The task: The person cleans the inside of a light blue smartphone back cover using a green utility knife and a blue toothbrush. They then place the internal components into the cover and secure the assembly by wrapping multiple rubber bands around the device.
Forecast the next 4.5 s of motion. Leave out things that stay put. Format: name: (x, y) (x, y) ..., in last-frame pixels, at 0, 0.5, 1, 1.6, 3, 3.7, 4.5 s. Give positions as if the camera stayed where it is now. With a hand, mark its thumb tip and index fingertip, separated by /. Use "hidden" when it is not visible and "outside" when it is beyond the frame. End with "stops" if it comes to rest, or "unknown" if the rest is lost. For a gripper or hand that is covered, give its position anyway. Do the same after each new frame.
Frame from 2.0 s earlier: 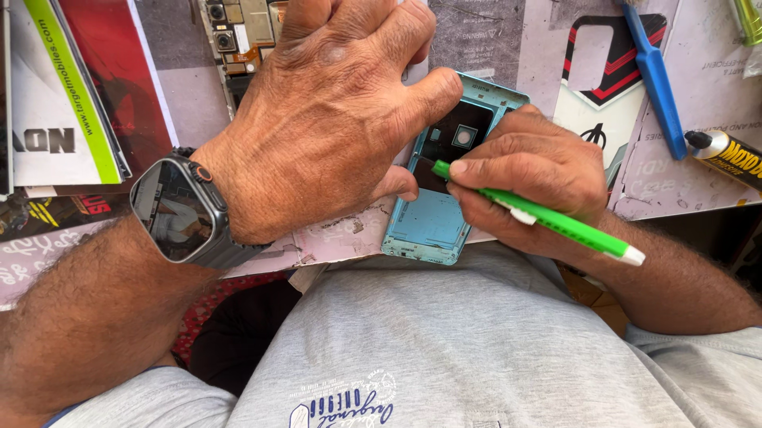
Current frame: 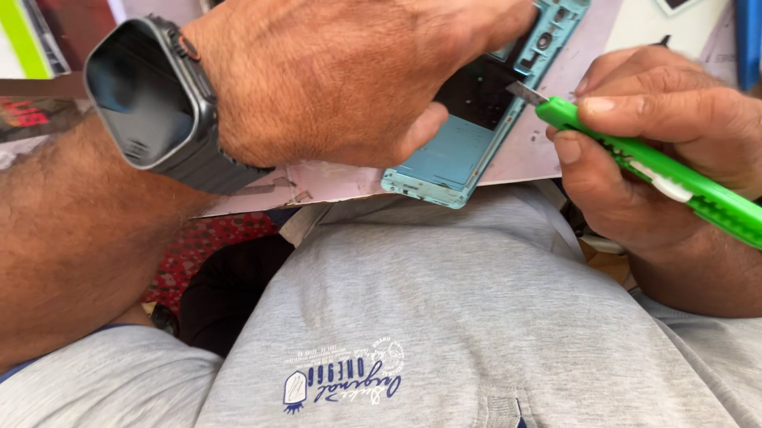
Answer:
light blue phone back cover: (482, 101) (490, 57) (490, 33) (490, 23) (452, 71) (458, 67) (453, 122)
green utility knife: (655, 169) (649, 195) (623, 201) (626, 186) (655, 131) (671, 53) (635, 122)
left hand: (441, 112)/(488, 14) (453, 85)/outside (447, 63)/outside (444, 83)/outside (457, 16)/outside (454, 32)/outside (467, 7)/outside
right hand: (576, 135)/(587, 124) (541, 165)/(569, 142) (541, 155)/(561, 135) (537, 143)/(557, 121) (575, 106)/(584, 62) (549, 38)/outside (594, 93)/(583, 69)

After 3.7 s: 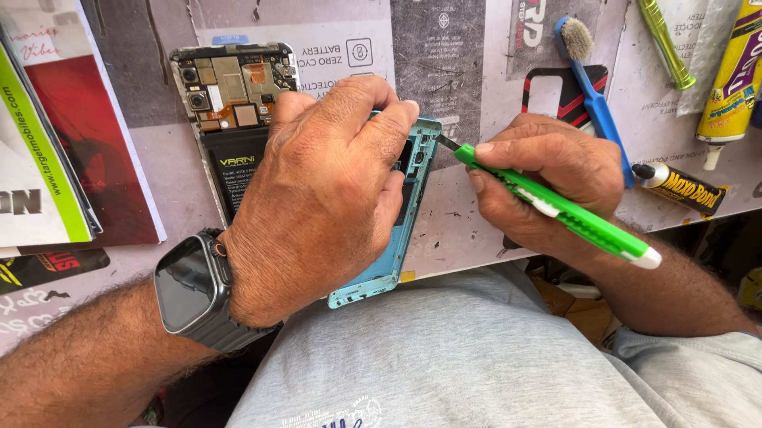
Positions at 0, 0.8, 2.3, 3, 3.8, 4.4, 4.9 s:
light blue phone back cover: (402, 212) (405, 260) (420, 271) (429, 289) (431, 300) (415, 274) (401, 247)
green utility knife: (554, 203) (535, 205) (555, 250) stops
blue toothbrush: (594, 105) (594, 105) (559, 156) (557, 203) (580, 241) (697, 238) (697, 238)
clear spray bottle: hidden (751, 11) (751, 11) (751, 11) (751, 11) (751, 11) (695, 313)
left hand: (395, 179)/(416, 107) (398, 187)/(420, 137) (422, 266)/(474, 222) (396, 249)/(487, 220) (388, 251)/(493, 237) (390, 205)/(490, 202) (362, 149)/(490, 171)
right hand: (472, 166)/(484, 147) (521, 188)/(506, 177) (585, 191)/(596, 177) (552, 215)/(561, 211) (550, 223)/(532, 229) outside outside

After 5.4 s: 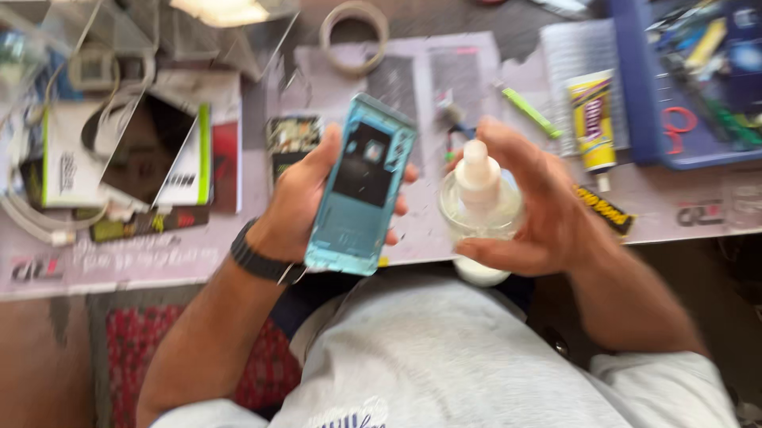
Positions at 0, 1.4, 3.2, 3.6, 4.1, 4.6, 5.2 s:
light blue phone back cover: (361, 184) (383, 207) (363, 181) (369, 185) (375, 192) (378, 203) (387, 213)
blue toothbrush: (467, 131) (467, 131) (467, 131) (485, 145) (456, 181) (466, 169) (435, 170)
clear spray bottle: (481, 212) (469, 187) (463, 91) stops
left hand: (325, 128)/(397, 147) (366, 151)/(425, 177) (340, 143)/(388, 153) (345, 150)/(395, 158) (354, 163)/(399, 171) (361, 157)/(418, 165) (371, 158)/(429, 186)
right hand: (469, 246)/(476, 130) (447, 203)/(463, 130) unknown

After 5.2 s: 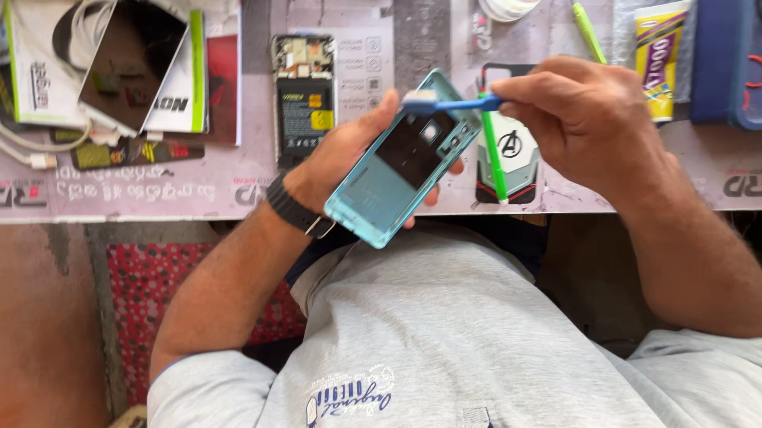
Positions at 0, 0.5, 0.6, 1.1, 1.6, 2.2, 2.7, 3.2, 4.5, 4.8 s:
light blue phone back cover: (402, 159) (402, 130) (400, 133) (395, 123) (395, 130) (387, 133) (392, 141) (392, 141) (406, 145) (362, 142)
blue toothbrush: (482, 103) (392, 207) (404, 206) (455, 184) (522, 102) (512, 88) (524, 107) (518, 119) (526, 85) (526, 85)
left hand: (387, 88)/(455, 128) (369, 84)/(434, 107) (368, 84)/(431, 103) (360, 76)/(426, 92) (371, 79)/(428, 99) (357, 74)/(433, 92) (367, 84)/(435, 103) (368, 87)/(432, 104) (381, 133)/(390, 88) (301, 109)/(403, 81)
right hand: (492, 115)/(488, 100) (428, 200)/(424, 187) (432, 204)/(429, 193) (474, 192)/(470, 183) (525, 118)/(532, 109) (516, 104)/(523, 88) (533, 119)/(546, 104) (539, 117)/(553, 104) (437, 199)/(440, 167) (373, 231)/(380, 159)

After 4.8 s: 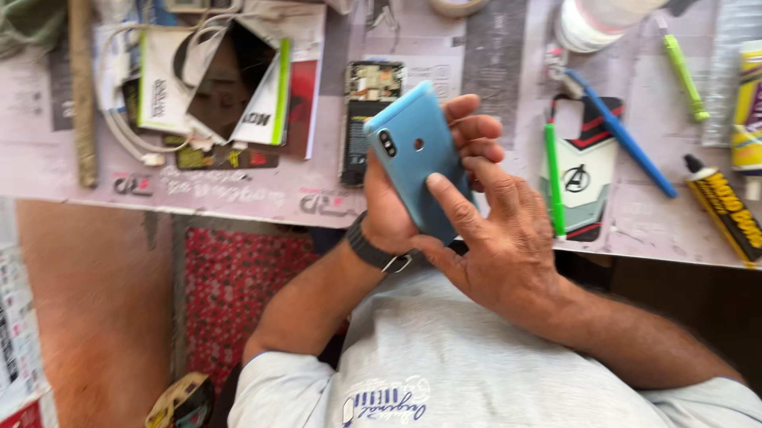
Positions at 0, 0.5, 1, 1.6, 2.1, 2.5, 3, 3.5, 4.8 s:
light blue phone back cover: (419, 160) (443, 153) (494, 102) (474, 126) stops
phone body with exposed battery: (367, 119) (367, 119) (367, 119) (367, 119) (355, 123) (366, 131) (360, 128) (333, 155) (350, 137)
left hand: (368, 129)/(469, 109) (392, 123)/(378, 76) (359, 114)/(322, 78) (367, 198)/(334, 116) (365, 194)/(317, 122) (359, 169)/(327, 112) (370, 137)/(363, 110) (342, 177)/(363, 136) (339, 137)/(391, 105)
right hand: (420, 248)/(436, 182) (496, 197)/(498, 122) (550, 123)/(527, 113) (400, 75)/(401, 47) (364, 102)/(380, 46) (386, 111)/(371, 42) (400, 145)/(384, 107) (344, 273)/(346, 159) (500, 143)/(481, 94)

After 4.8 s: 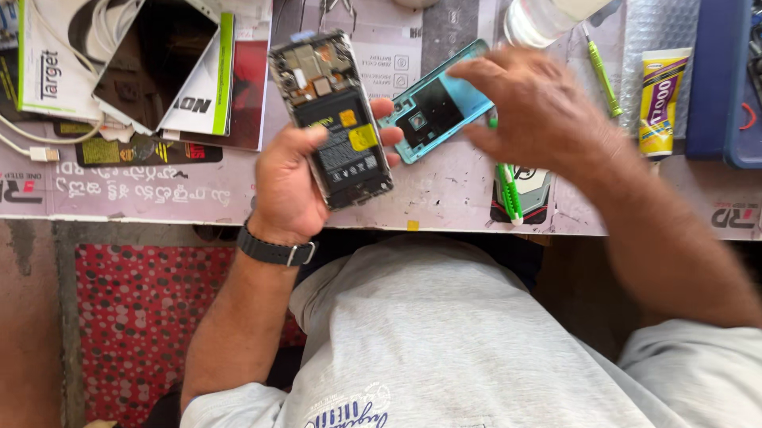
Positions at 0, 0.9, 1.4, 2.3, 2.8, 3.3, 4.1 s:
light blue phone back cover: (443, 101) (382, 108) (379, 101) (348, 106) (342, 88) (381, 68) (346, 84)
phone body with exposed battery: (332, 120) (330, 109) (330, 106) (334, 107) (344, 103) (357, 101) (353, 99)
left hand: (311, 122)/(363, 90) (303, 104)/(356, 67) (376, 123)/(362, 89) (277, 129)/(365, 66) (286, 128)/(360, 59) (303, 114)/(373, 69) (315, 112)/(375, 52)
right hand: (464, 134)/(445, 85) (423, 100)/(405, 30) (414, 193)/(427, 66) (394, 180)/(413, 86) (403, 170)/(423, 75) (453, 142)/(424, 83) (394, 171)/(425, 86)

